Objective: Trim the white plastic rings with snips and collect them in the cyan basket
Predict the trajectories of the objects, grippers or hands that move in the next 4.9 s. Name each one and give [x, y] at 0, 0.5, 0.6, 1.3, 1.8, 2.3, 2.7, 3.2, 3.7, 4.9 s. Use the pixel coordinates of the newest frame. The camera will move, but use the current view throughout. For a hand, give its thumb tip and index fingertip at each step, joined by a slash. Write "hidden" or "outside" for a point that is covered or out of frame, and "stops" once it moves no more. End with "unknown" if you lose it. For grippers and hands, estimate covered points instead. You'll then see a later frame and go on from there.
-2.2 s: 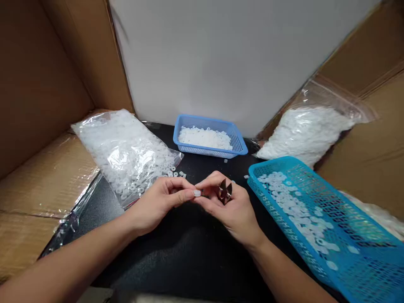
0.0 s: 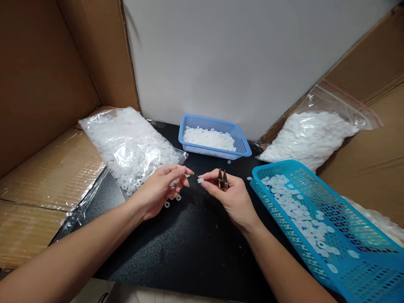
metal thread snips: [223, 181] [228, 189] [227, 193] [230, 192] [220, 183] [209, 183] [207, 186] [205, 189] stops
white plastic ring: [201, 180] [203, 185] [203, 189] [204, 191] [197, 184] [197, 178] [197, 181] [197, 185] stops
left hand: [191, 166]/[192, 175] [209, 185]/[199, 199] [209, 187]/[196, 199] [207, 185]/[207, 190] [206, 185]/[196, 186] [203, 179]/[194, 181] [205, 182]/[195, 184] [205, 186]/[194, 188] [206, 185]/[199, 189] [206, 189]/[203, 189]
right hand: [200, 181]/[198, 180] [199, 190]/[196, 183] [199, 191]/[198, 186] [203, 188]/[198, 182] [218, 185]/[211, 154] [212, 188]/[205, 167] [212, 190]/[203, 171] [213, 191]/[202, 177] [217, 191]/[201, 173] [216, 193]/[204, 175]

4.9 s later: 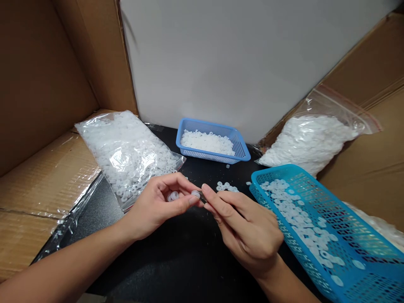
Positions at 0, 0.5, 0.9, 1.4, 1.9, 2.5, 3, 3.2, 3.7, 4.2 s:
metal thread snips: [205, 198] [204, 200] [205, 203] [226, 202] [222, 207] [234, 205] [226, 190] [236, 189] [208, 187] [209, 189]
white plastic ring: [195, 195] [195, 196] [195, 198] [198, 198] [202, 200] [197, 196] [210, 184] hidden hidden hidden
left hand: [202, 198]/[199, 197] [202, 197]/[198, 200] [202, 199]/[198, 202] [203, 205]/[200, 199] [205, 201]/[200, 196] [199, 196]/[202, 194] [199, 189]/[194, 190] [182, 166]/[184, 177] [177, 161]/[173, 163] [183, 172]/[184, 174]
right hand: [212, 201]/[200, 184] [212, 203]/[199, 189] [215, 204]/[200, 191] [200, 201]/[206, 199] [200, 203]/[203, 201] [210, 193]/[214, 200] [216, 188]/[212, 189] [239, 192]/[237, 194] [204, 189]/[197, 188] [190, 191]/[188, 187]

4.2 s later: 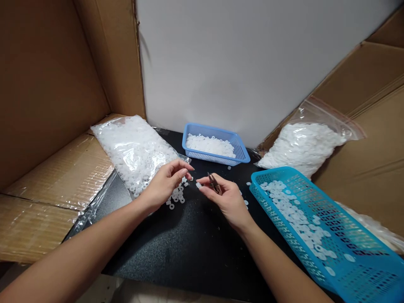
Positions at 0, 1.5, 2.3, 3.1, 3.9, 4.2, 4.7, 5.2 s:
metal thread snips: [215, 184] [214, 183] [211, 189] [222, 184] [220, 194] [235, 187] [221, 178] [233, 196]
white plastic ring: [198, 185] [203, 178] [204, 185] [204, 188] [206, 189] hidden hidden hidden
left hand: [192, 169]/[192, 171] [205, 175]/[208, 178] [209, 189]/[211, 187] [208, 190]/[211, 188] [199, 188]/[203, 179] [181, 173]/[185, 177] [188, 179]/[190, 182] [215, 188]/[205, 191]
right hand: [197, 185]/[194, 183] [219, 189]/[213, 170] [218, 191]/[208, 178] [224, 188]/[216, 169] [213, 189]/[211, 191] [234, 190]/[239, 192] [212, 177]/[215, 188] [207, 193]/[209, 192]

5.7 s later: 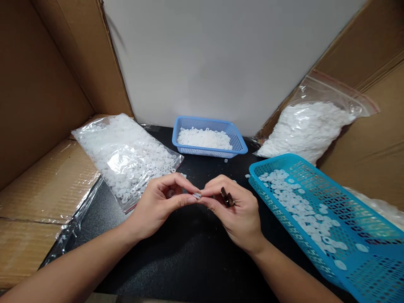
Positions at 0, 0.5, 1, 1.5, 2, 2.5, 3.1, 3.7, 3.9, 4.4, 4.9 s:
metal thread snips: [227, 198] [211, 188] [212, 188] [209, 188] [212, 184] [199, 177] [220, 185] [218, 189] [219, 187] [215, 188] [221, 191]
white plastic ring: [197, 196] [195, 197] [197, 198] [197, 199] [178, 175] hidden hidden hidden hidden hidden hidden
white plastic ring: hidden hidden hidden hidden hidden [187, 178] [195, 191] [195, 198] stops
left hand: [199, 197]/[197, 195] [199, 199]/[200, 197] [200, 201]/[201, 198] [201, 201]/[203, 194] [183, 172]/[181, 175] [163, 168]/[166, 172] [197, 196]/[197, 194] [205, 205]/[190, 201] [206, 210]/[191, 197] [206, 208]/[190, 202] [204, 199]/[188, 201]
right hand: [198, 196]/[201, 198] [195, 196]/[195, 201] [199, 195]/[197, 205] [197, 199]/[195, 207] [196, 182]/[193, 195] [185, 181]/[185, 178] [198, 188]/[196, 183] [193, 198]/[195, 197] [196, 196]/[197, 198] [195, 202]/[193, 201] [193, 201]/[188, 196]

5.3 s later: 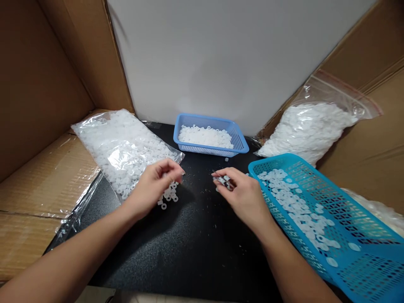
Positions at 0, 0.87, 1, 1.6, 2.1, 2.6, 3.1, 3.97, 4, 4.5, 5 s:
metal thread snips: [222, 178] [199, 173] [208, 180] [222, 193] [226, 192] [224, 194] [208, 184] [203, 190] stops
white plastic ring: hidden [185, 177] [189, 183] [198, 192] [199, 195] [196, 190] [193, 184] [193, 188] stops
left hand: [187, 172]/[182, 176] [175, 161]/[174, 167] [186, 171]/[184, 179] [204, 191]/[194, 201] [200, 182]/[199, 194] [200, 191]/[201, 186] [197, 183]/[199, 180] [198, 187]/[200, 187] [198, 187]/[200, 187] [200, 187]/[201, 190] [201, 191]/[201, 189]
right hand: [215, 182]/[211, 180] [181, 178]/[183, 177] [187, 185]/[186, 182] [193, 196]/[193, 190] [197, 197]/[200, 197] [203, 190]/[198, 185] [213, 192]/[206, 166] [211, 196]/[199, 173] stops

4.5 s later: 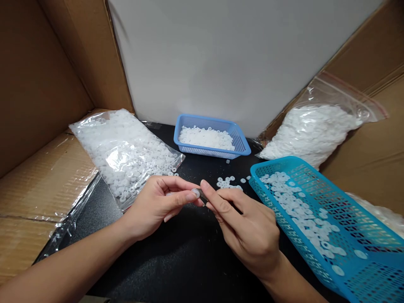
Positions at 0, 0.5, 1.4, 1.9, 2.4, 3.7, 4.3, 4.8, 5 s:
white plastic ring: [196, 193] [195, 193] [193, 197] [192, 201] [192, 200] [193, 190] [194, 195] [195, 197] [197, 198]
left hand: [202, 192]/[203, 193] [203, 195]/[203, 192] [203, 200]/[198, 201] [198, 205]/[196, 207] [198, 205]/[195, 208] [200, 194]/[197, 192] [202, 198]/[198, 199] [204, 200]/[200, 202] [203, 202]/[202, 202]
right hand: [215, 201]/[204, 178] [214, 200]/[201, 177] [214, 205]/[198, 187] [214, 207]/[196, 191] [212, 205]/[194, 191] [213, 200]/[200, 180] [211, 202]/[198, 182] [211, 203]/[199, 187] [217, 197]/[202, 182]

